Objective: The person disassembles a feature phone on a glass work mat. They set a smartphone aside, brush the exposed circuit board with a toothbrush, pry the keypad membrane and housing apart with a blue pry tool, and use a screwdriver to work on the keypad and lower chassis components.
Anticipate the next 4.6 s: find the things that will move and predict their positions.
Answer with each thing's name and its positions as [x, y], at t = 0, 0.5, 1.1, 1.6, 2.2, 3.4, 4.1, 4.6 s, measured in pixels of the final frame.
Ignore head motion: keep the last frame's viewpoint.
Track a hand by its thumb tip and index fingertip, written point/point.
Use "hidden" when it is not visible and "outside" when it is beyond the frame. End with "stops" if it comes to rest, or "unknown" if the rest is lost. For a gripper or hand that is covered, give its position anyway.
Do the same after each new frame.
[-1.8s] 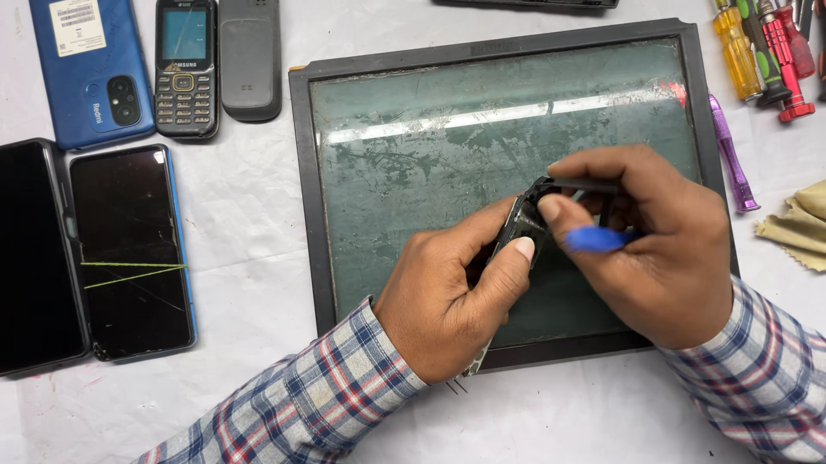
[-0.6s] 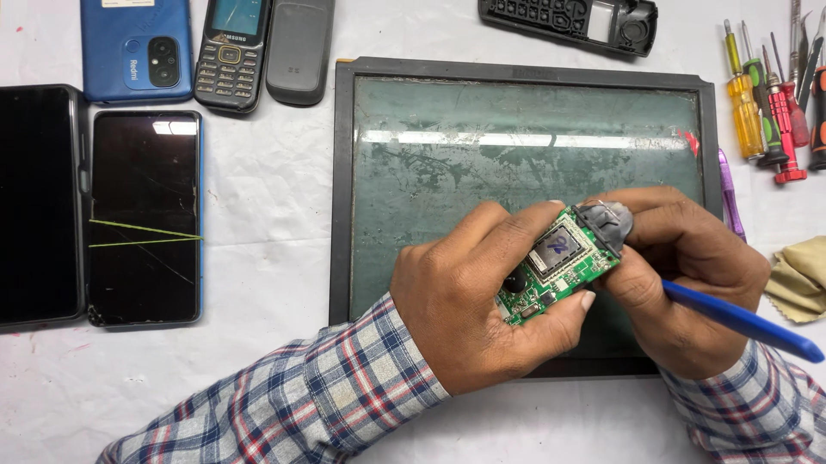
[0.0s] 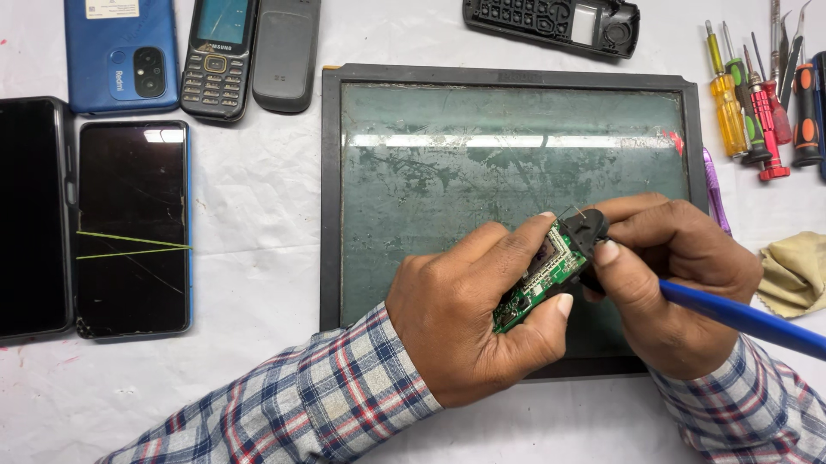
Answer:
feature phone circuit board with display: [542, 273] [536, 275] [528, 267] [530, 258] [525, 256] [493, 265] [491, 264] [488, 269]
blue toothbrush: [723, 309] [677, 304] [655, 277] [655, 281] [589, 314] [737, 244] [717, 131] [674, 164]
black plastic display frame: [595, 275] [612, 256] [593, 246] [590, 253] [593, 258] [598, 189] stops
left hand: [560, 306]/[542, 216] [555, 303]/[546, 220] [546, 284]/[549, 237] [539, 266]/[546, 255] [523, 248]/[547, 245] [507, 221]/[527, 210] [505, 251]/[508, 218] [506, 254]/[509, 223]
right hand: [607, 245]/[609, 242] [589, 251]/[599, 226] [576, 239]/[579, 231] [576, 237]/[575, 225] [569, 243]/[588, 222] [775, 172]/[695, 185] [696, 166]/[719, 144] [649, 180]/[676, 170]

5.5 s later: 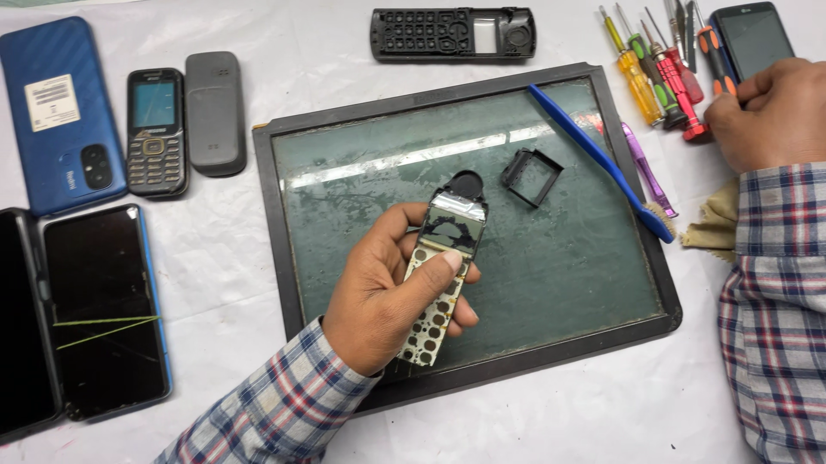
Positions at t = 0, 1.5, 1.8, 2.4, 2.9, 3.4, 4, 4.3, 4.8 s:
feature phone circuit board with display: [439, 271] [438, 251] [442, 254] [445, 257] stops
orange and black screwdriver: [715, 62] [591, 151] [594, 170] [584, 169] [588, 168] [588, 165] [587, 179] [578, 192] [589, 176]
left hand: [450, 255]/[454, 222] [464, 264]/[449, 205] [463, 268]/[449, 206] [464, 270]/[448, 208] [461, 274]/[450, 210] [449, 279]/[450, 207] [425, 236]/[455, 205] [429, 237]/[458, 202] [432, 265]/[453, 199]
right hand: [724, 98]/[746, 99] [605, 151]/[583, 162] [589, 174]/[583, 173] [582, 168]/[566, 174] [588, 168]/[571, 181] [587, 164]/[571, 165] [587, 183]/[574, 189] [570, 201]/[558, 201] [605, 169]/[587, 181]

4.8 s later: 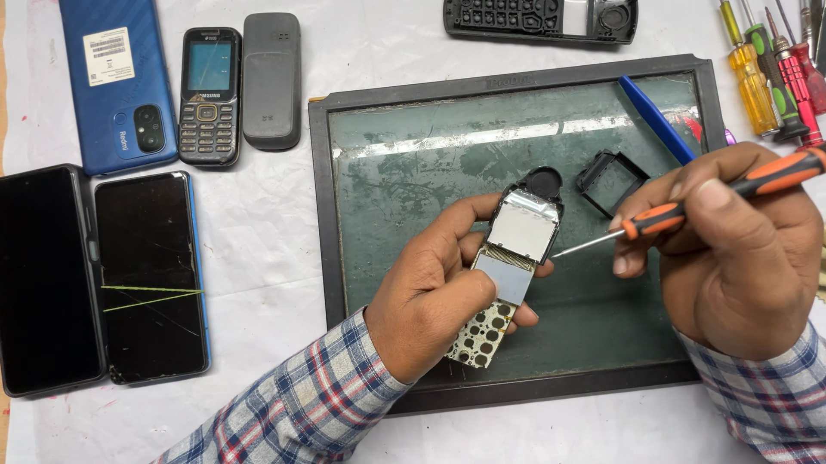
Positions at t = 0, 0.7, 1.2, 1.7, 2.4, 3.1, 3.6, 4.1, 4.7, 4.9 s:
feature phone circuit board with display: [507, 268] [509, 276] [511, 278] [513, 281] [525, 297] [503, 282] [504, 283] [502, 286] [495, 287] [493, 287]
orange and black screwdriver: [703, 205] [704, 211] [703, 187] [675, 179] [604, 220] [743, 238] [707, 232] [693, 242] [689, 263] [686, 273]
silver foil strip: [533, 205] [534, 219] [539, 218] [539, 219] [553, 233] [526, 220] [526, 222] [522, 223] [515, 218] [509, 217]
left hand: [489, 278]/[516, 203] [508, 248]/[522, 228] [484, 271]/[526, 223] [494, 251]/[532, 223] [515, 277]/[533, 234] [517, 264]/[517, 239] [517, 267]/[520, 234] [517, 268]/[525, 226] [512, 261]/[513, 215] [508, 260]/[511, 216]
right hand: [712, 193]/[683, 203] [723, 195]/[688, 207] [701, 182]/[674, 191] [655, 191]/[649, 201] [571, 254]/[577, 194] [825, 207]/[712, 236] [762, 234]/[683, 208] [727, 233]/[675, 213] [705, 255]/[664, 222] [688, 269]/[656, 230]

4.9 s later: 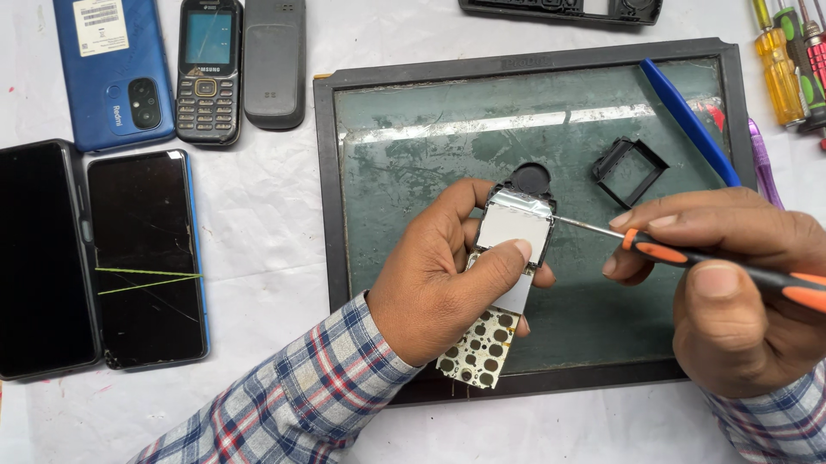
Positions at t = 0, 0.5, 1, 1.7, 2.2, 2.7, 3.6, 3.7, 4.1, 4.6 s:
feature phone circuit board with display: [502, 276] [500, 276] [488, 274] [489, 289] [489, 290] [489, 290] [497, 294] [499, 296] [508, 290] [511, 290]
orange and black screwdriver: [710, 264] [695, 286] [681, 310] [678, 324] [689, 329] [686, 329] [616, 289] [618, 287] [602, 280] [581, 280]
silver foil strip: [521, 204] [516, 201] [502, 201] [505, 218] [505, 219] [507, 220] [524, 239] [524, 240] [531, 245] [539, 247]
left hand: [520, 248]/[522, 203] [517, 245]/[518, 202] [505, 243]/[512, 206] [525, 234]/[527, 233] [523, 233]/[529, 230] [529, 243]/[530, 235] [548, 260]/[539, 259] [549, 261]/[540, 260] [550, 281]/[536, 260] [563, 292]/[541, 268]
right hand: [713, 260]/[678, 219] [681, 271]/[654, 236] [644, 291]/[628, 248] [651, 313]/[629, 266] [672, 323]/[648, 268] [668, 327]/[639, 268] [569, 271]/[579, 228] [569, 270]/[580, 228] [570, 277]/[573, 239] [557, 278]/[582, 248]

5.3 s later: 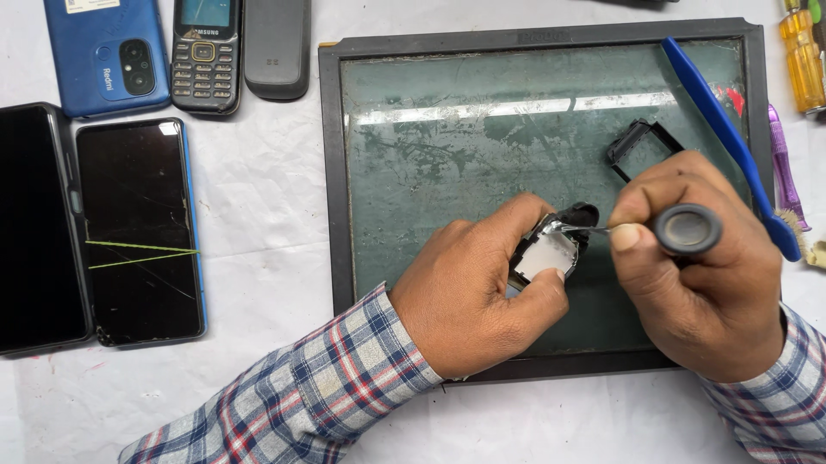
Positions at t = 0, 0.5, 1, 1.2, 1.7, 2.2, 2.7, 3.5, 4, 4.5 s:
feature phone circuit board with display: [530, 275] [519, 270] [513, 270] [511, 271] [512, 271] [509, 281] stops
orange and black screwdriver: [684, 235] [729, 144] [692, 151] [692, 153] [758, 170] [750, 193] [738, 196] [753, 194] [736, 249] [722, 259]
silver foil strip: [574, 228] [645, 168] [628, 181] [572, 267] stops
left hand: [557, 278]/[550, 252] [548, 271]/[547, 246] [543, 263]/[548, 229] [541, 261]/[546, 225] [538, 249]/[547, 219] [542, 217]/[547, 252] [545, 221]/[546, 256] [521, 215]/[543, 251] [546, 253]/[552, 239] [548, 253]/[554, 241]
right hand: [624, 228]/[628, 230] [676, 172]/[664, 161] [645, 191]/[643, 176] [659, 188]/[638, 174] [735, 172]/[670, 181] [774, 171]/[685, 200] [777, 173]/[680, 204] [801, 175]/[736, 192] [702, 246]/[708, 213] [673, 251]/[678, 228]

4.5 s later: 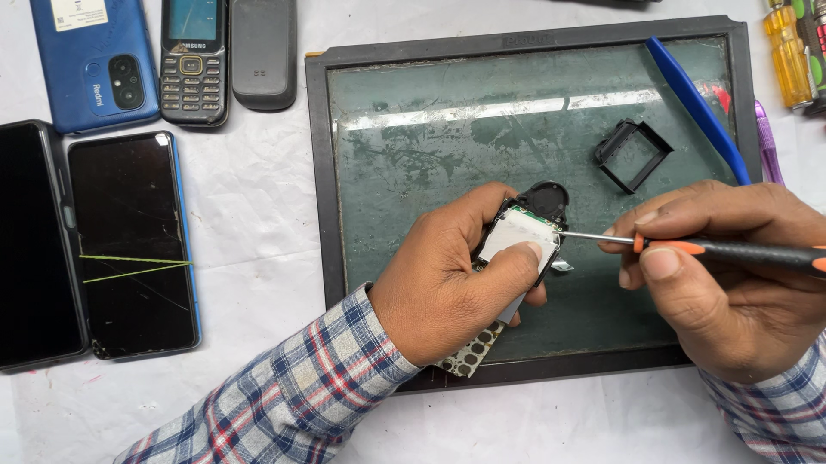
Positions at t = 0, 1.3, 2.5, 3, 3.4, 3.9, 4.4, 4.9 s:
feature phone circuit board with display: [505, 278] [510, 255] [531, 217] [549, 200] [545, 190] [541, 194] stops
orange and black screwdriver: [710, 250] [737, 222] [615, 260] [639, 221] [629, 202] [620, 203] stops
left hand: [538, 250]/[545, 238] [506, 209]/[523, 177] [529, 213]/[537, 144] [551, 217]/[549, 125] [539, 242]/[542, 129] [532, 233]/[528, 132] [508, 162]/[527, 149] [520, 192]/[531, 146]
right hand: [662, 244]/[666, 221] [681, 233]/[658, 230] [574, 289]/[578, 289] [602, 266]/[601, 265] [600, 249]/[588, 244] [593, 248]/[569, 230] [590, 249]/[562, 226] [597, 241]/[571, 242]

